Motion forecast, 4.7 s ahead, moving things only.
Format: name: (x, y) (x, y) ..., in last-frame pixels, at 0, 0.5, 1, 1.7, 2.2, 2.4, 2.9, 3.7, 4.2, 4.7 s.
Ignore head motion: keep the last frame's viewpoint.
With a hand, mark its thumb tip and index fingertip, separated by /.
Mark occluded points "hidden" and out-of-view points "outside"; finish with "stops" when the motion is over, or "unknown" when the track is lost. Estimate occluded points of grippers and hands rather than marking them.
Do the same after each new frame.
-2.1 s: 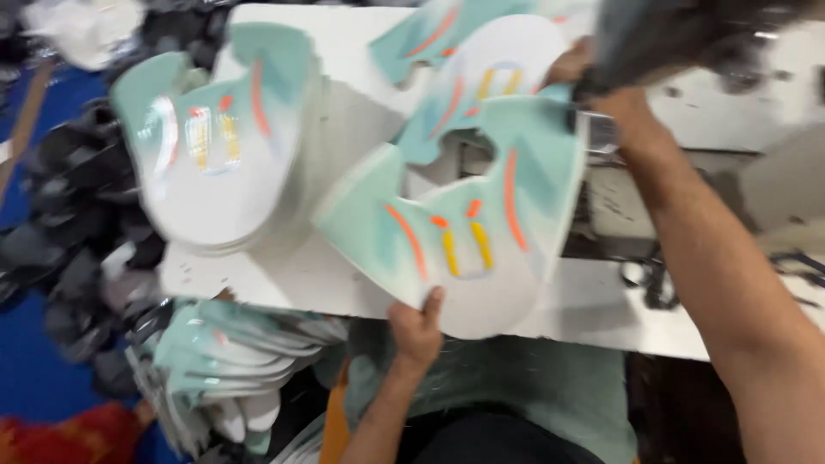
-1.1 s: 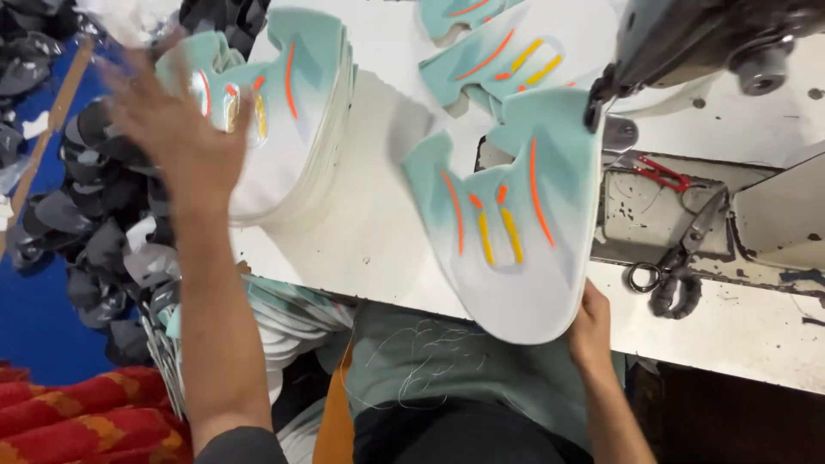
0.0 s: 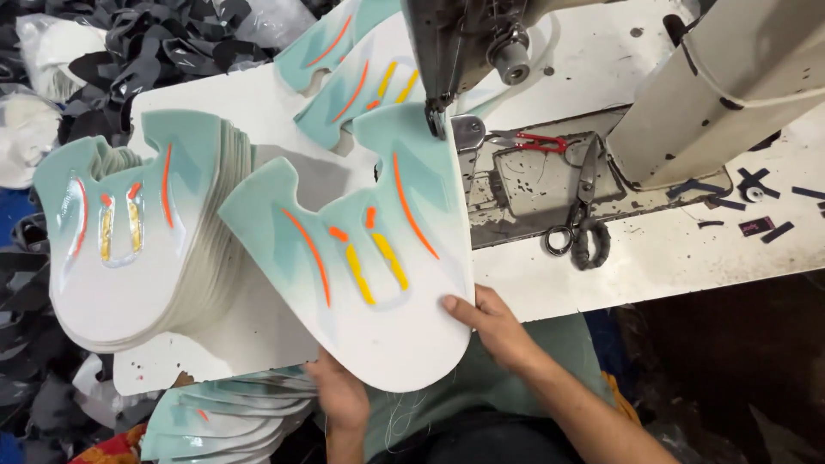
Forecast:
mint and white shoe upper: (369, 253) (376, 254) (387, 257) (380, 262) (380, 262) (380, 262) (380, 262) (380, 262) (380, 246) (392, 236)
tall stack of shoe uppers: hidden hidden (62, 233) (62, 233) (24, 262) (43, 263) (34, 258) (70, 224) outside outside
left hand: (329, 356)/(328, 313) (364, 309)/(343, 289) (375, 309)/(354, 294) (216, 377)/(185, 353) outside outside outside outside unknown
right hand: (448, 300)/(432, 293) (474, 274)/(459, 288) (464, 300)/(459, 291) (501, 293)/(502, 283) unknown

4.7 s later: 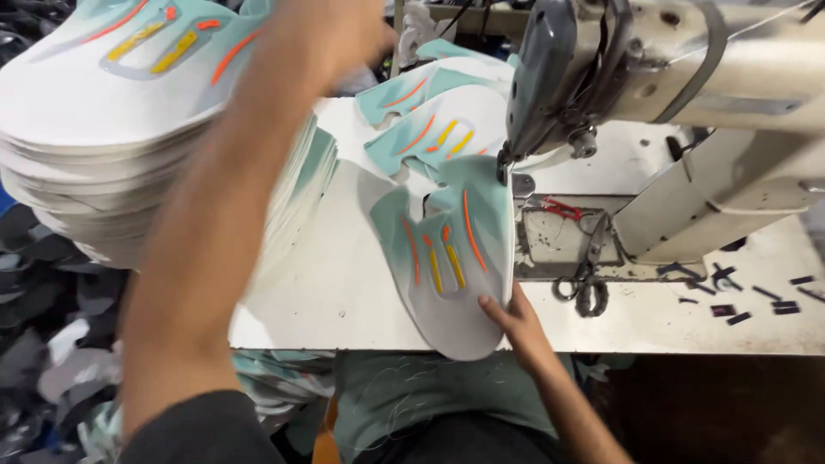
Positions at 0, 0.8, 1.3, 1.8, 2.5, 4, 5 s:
mint and white shoe upper: (445, 255) (436, 275) (437, 262) (437, 262) (437, 262) (433, 256) (427, 185)
mint and white shoe upper: (161, 41) (161, 41) (180, 108) (124, 103) (111, 136) hidden hidden
tall stack of shoe uppers: (142, 155) (142, 155) (202, 187) (176, 185) (189, 195) (170, 175) (170, 175)
left hand: (418, 21)/outside (138, 349)/(146, 341) (147, 285)/(142, 252) (171, 293)/(143, 269) (105, 197)/(37, 177) (406, 301)/(393, 275) (404, 222)/(389, 203)
right hand: (490, 295)/(501, 268) (423, 387)/(413, 424) (300, 227)/(315, 201) (295, 180)/(299, 168) (240, 135)/(248, 101) (496, 237)/(476, 236) (492, 217)/(469, 227)

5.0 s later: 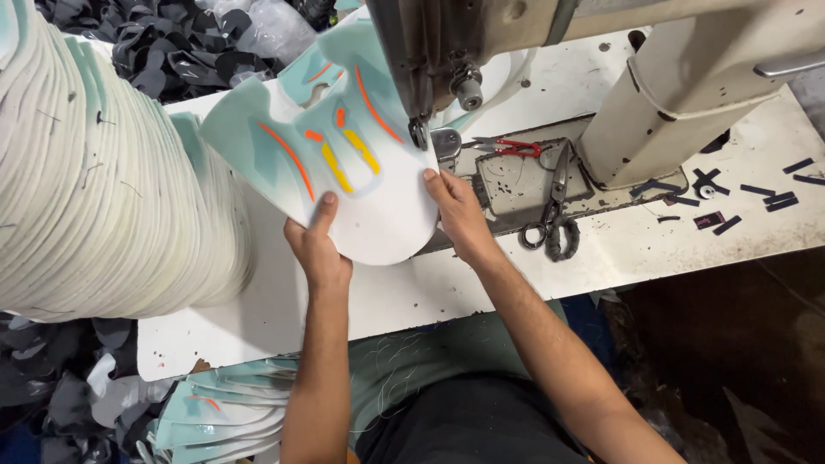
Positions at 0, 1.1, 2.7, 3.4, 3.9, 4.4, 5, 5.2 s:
mint and white shoe upper: (343, 152) (308, 178) (377, 214) (370, 217) stops
left hand: (333, 196)/(318, 176) (354, 231)/(333, 212) (403, 309)/(402, 288) (399, 300)/(415, 294) (405, 297)/(414, 291) (392, 289)/(412, 283) (395, 295)/(409, 291) (400, 296)/(414, 293)
right hand: (429, 172)/(411, 186) (430, 171)/(414, 189) (469, 244)/(450, 253) (521, 312)/(513, 309) unknown

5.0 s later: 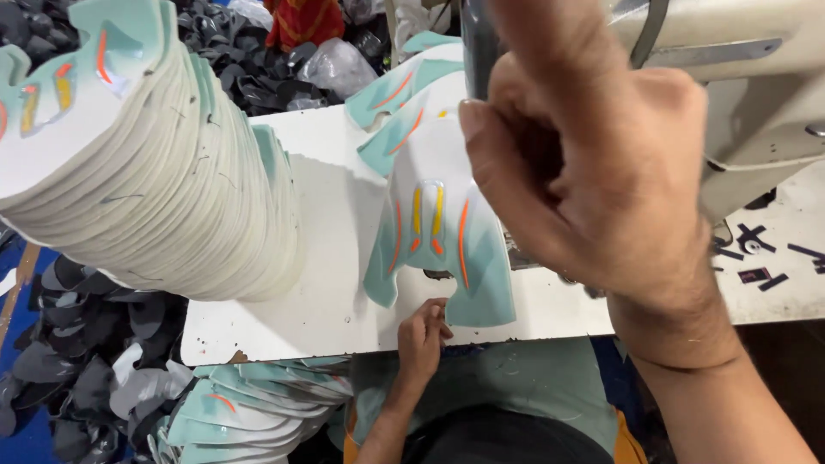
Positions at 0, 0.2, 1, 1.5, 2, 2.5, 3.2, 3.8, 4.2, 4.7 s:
mint and white shoe upper: (429, 226) (429, 226) (429, 226) (429, 226) (430, 214) (428, 221) (420, 201) (421, 187) (425, 171) (430, 143)
left hand: (437, 305)/(449, 304) (442, 307)/(454, 306) (445, 314)/(449, 314) (443, 305)/(451, 298) (449, 296)/(467, 286) (474, 308)/(465, 287) (464, 283)/(454, 265) (459, 259)/(447, 239) (457, 219)/(445, 203) (453, 176)/(441, 162)
right hand: (515, 127)/(518, 17) (501, 137)/(487, 32) (374, 167)/(293, 82) (507, 231)/(492, 209) (498, 282)/(494, 288) (525, 284)/(512, 288) (495, 205)/(488, 219) (494, 194)/(489, 215) (495, 193)/(484, 211) (540, 201)/(535, 192)

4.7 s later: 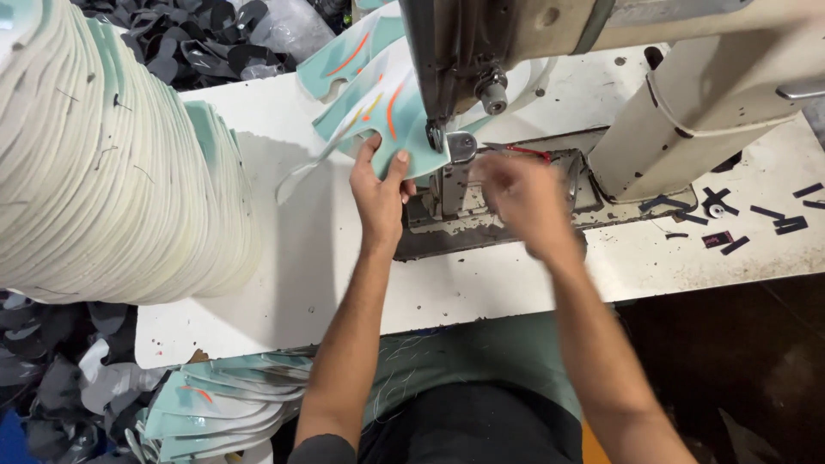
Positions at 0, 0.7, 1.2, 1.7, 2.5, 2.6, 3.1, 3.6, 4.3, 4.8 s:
mint and white shoe upper: (374, 113) (373, 118) (373, 118) (373, 118) (373, 118) (373, 118) (373, 118) (373, 118) (373, 118) (388, 104)
mint and white shoe upper: (13, 19) (13, 19) outside (53, 211) (391, 302) (388, 300) (381, 298) (369, 264) (374, 265) (384, 262)
mint and white shoe upper: (361, 90) (361, 90) (361, 90) (361, 90) (361, 90) (361, 90) (361, 90) (361, 90) (361, 90) (354, 54)
left hand: (404, 149)/(391, 133) (110, 126)/outside outside (117, 368)/(73, 334) (379, 380)/(378, 331) (376, 383)/(373, 331) (379, 380)/(371, 328) (361, 339)/(343, 303) (375, 333)/(357, 303) (380, 337)/(372, 305)
right hand: (495, 172)/(491, 162) (614, 229)/(611, 206) (490, 264)/(475, 262) (473, 275)/(459, 275) (464, 208)/(450, 217) (455, 196)/(441, 213) (438, 174)/(424, 199) (560, 143)/(567, 122) (554, 107)/(557, 75) (452, 130)/(456, 118)

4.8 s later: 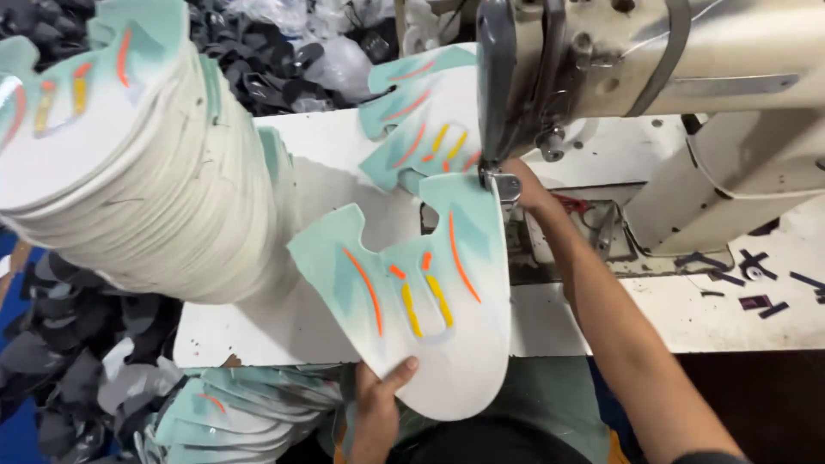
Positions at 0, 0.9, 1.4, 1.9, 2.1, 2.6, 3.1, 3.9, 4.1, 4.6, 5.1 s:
mint and white shoe upper: (421, 293) (406, 294) (404, 265) (408, 219) (409, 202) (403, 168) (378, 169) (404, 254) (405, 247) (411, 211) (409, 178)
left hand: (414, 364)/(406, 333) (385, 349)/(377, 321) (388, 317)/(376, 291) (392, 267)/(375, 243) (394, 249)/(378, 226) (395, 215)/(379, 198) (407, 228)/(398, 213) (392, 354)/(402, 294) (432, 335)/(412, 289) (449, 301)/(405, 252) (443, 240)/(402, 207)
right hand: (492, 177)/(496, 166) (535, 271)/(525, 259) (487, 226)/(475, 243) (493, 227)/(473, 239) (493, 224)/(475, 236) (492, 208)/(473, 229) (493, 208)/(476, 230) (489, 221)/(474, 221) (487, 222)/(472, 223) (487, 221)/(473, 228) (483, 236)/(473, 240)

